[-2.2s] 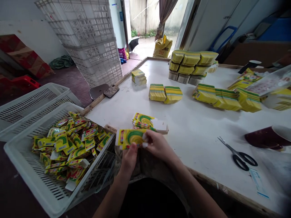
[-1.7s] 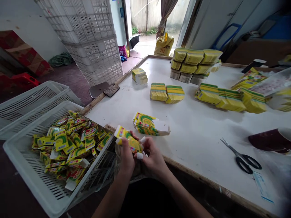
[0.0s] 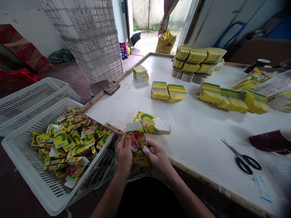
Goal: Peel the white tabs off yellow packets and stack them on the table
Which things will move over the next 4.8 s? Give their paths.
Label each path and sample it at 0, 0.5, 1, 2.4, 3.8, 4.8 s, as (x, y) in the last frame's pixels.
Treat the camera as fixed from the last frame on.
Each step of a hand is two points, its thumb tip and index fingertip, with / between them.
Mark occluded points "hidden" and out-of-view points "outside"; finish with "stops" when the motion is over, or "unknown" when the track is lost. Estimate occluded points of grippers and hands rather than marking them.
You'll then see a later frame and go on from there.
small yellow printed carton: (137, 144) (143, 148) (149, 146) (149, 146) (143, 142) (133, 139)
left hand: (129, 135)/(134, 136) (128, 141)/(127, 123) (157, 161)/(152, 139) (151, 154)/(148, 137) (145, 150)/(143, 138) (135, 144)/(129, 132)
right hand: (141, 147)/(140, 150) (163, 143)/(152, 144) (153, 148)/(149, 152) (152, 142)/(145, 134) (148, 148)/(145, 143) (143, 140)/(147, 125)

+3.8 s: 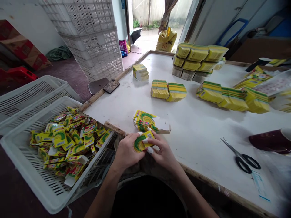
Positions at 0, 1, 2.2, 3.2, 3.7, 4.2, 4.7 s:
small yellow printed carton: (143, 142) (131, 138) (66, 152) stops
small yellow printed carton: (150, 120) (150, 120) (127, 137) (141, 148) (144, 147) stops
left hand: (144, 149)/(142, 137) (135, 143)/(129, 131) unknown
right hand: (147, 147)/(144, 142) (142, 139)/(146, 125) (130, 151)/(134, 138) (150, 141)/(152, 124) (144, 141)/(138, 133) (146, 147)/(138, 132) (146, 154)/(140, 148)

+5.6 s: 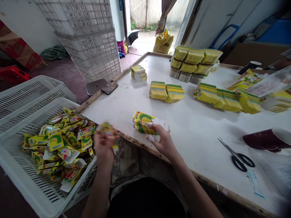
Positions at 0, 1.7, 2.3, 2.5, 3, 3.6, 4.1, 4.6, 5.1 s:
small yellow printed carton: (107, 134) (71, 138) stops
small yellow printed carton: (146, 121) (132, 141) (145, 146) (143, 152) (148, 148) (146, 145) (143, 148) (140, 146) (142, 151)
left hand: (110, 138)/(110, 129) (135, 142)/(134, 140) (113, 141)/(133, 133) (149, 164)/(140, 133) (149, 155)/(141, 138) (145, 153)/(140, 137) (142, 153)/(139, 137) (138, 154)/(139, 141) (140, 160)/(141, 147)
right hand: (147, 137)/(146, 126) (133, 154)/(138, 143) (156, 144)/(150, 145) (149, 151)/(144, 153) (144, 143)/(139, 134) (145, 146)/(141, 133) (148, 147)/(141, 130) (144, 156)/(138, 152) (146, 157)/(141, 155)

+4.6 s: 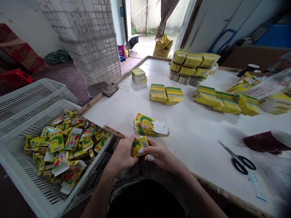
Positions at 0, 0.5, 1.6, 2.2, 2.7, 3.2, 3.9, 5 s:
small yellow printed carton: (140, 147) (142, 152) (77, 143) stops
small yellow printed carton: (149, 124) (149, 124) (146, 121) (134, 131) (137, 138) (137, 145) (141, 145) (152, 152)
left hand: (138, 155)/(139, 143) (140, 162)/(141, 149) (111, 135)/(113, 133) (126, 137)/(128, 132) (128, 140)/(132, 133) (129, 140)/(131, 139) (141, 158)/(129, 130) (148, 158)/(147, 139)
right hand: (144, 157)/(138, 153) (146, 159)/(141, 156) (156, 131)/(151, 122) (142, 142)/(143, 129) (136, 148)/(139, 140) (139, 148)/(143, 149) (149, 146)/(142, 146) (150, 141)/(144, 134)

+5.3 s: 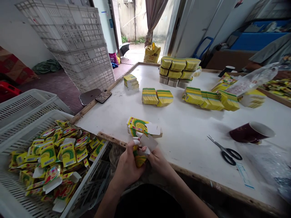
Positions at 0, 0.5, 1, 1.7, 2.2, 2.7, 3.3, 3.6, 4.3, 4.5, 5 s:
small yellow printed carton: (141, 153) (135, 154) (137, 150) (137, 151) (137, 150) (138, 149) (139, 149) (139, 141) stops
left hand: (143, 160)/(138, 143) (139, 157)/(134, 145) (139, 158)/(136, 143) (137, 159)/(136, 142) (138, 156)/(135, 144) (137, 155)/(135, 143) (137, 155)/(135, 142) (130, 145)/(124, 139) (134, 148)/(129, 141) stops
right hand: (142, 145)/(134, 138) (139, 154)/(127, 144) (136, 161)/(133, 157) (138, 159)/(133, 154) (140, 154)/(138, 152) (139, 156)/(136, 139) (142, 157)/(135, 141) (147, 145)/(145, 132) (148, 141)/(149, 127) (148, 141)/(147, 128) (147, 145)/(146, 125)

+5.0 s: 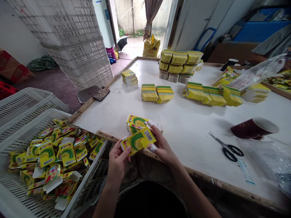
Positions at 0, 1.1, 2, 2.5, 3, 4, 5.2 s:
small yellow printed carton: (138, 141) (135, 144) (70, 138) stops
small yellow printed carton: (138, 122) (138, 122) (137, 122) (111, 148) (122, 148) (133, 152) (136, 150)
left hand: (132, 146)/(128, 139) (128, 147)/(124, 143) (110, 142)/(112, 140) (105, 143)/(116, 140) (118, 150)/(124, 146) (142, 156)/(134, 142) (138, 158)/(135, 144)
right hand: (147, 144)/(146, 124) (146, 135)/(141, 129) (147, 130)/(145, 121) (127, 161)/(124, 151) (128, 161)/(127, 152) (143, 146)/(143, 130) (144, 152)/(136, 149)

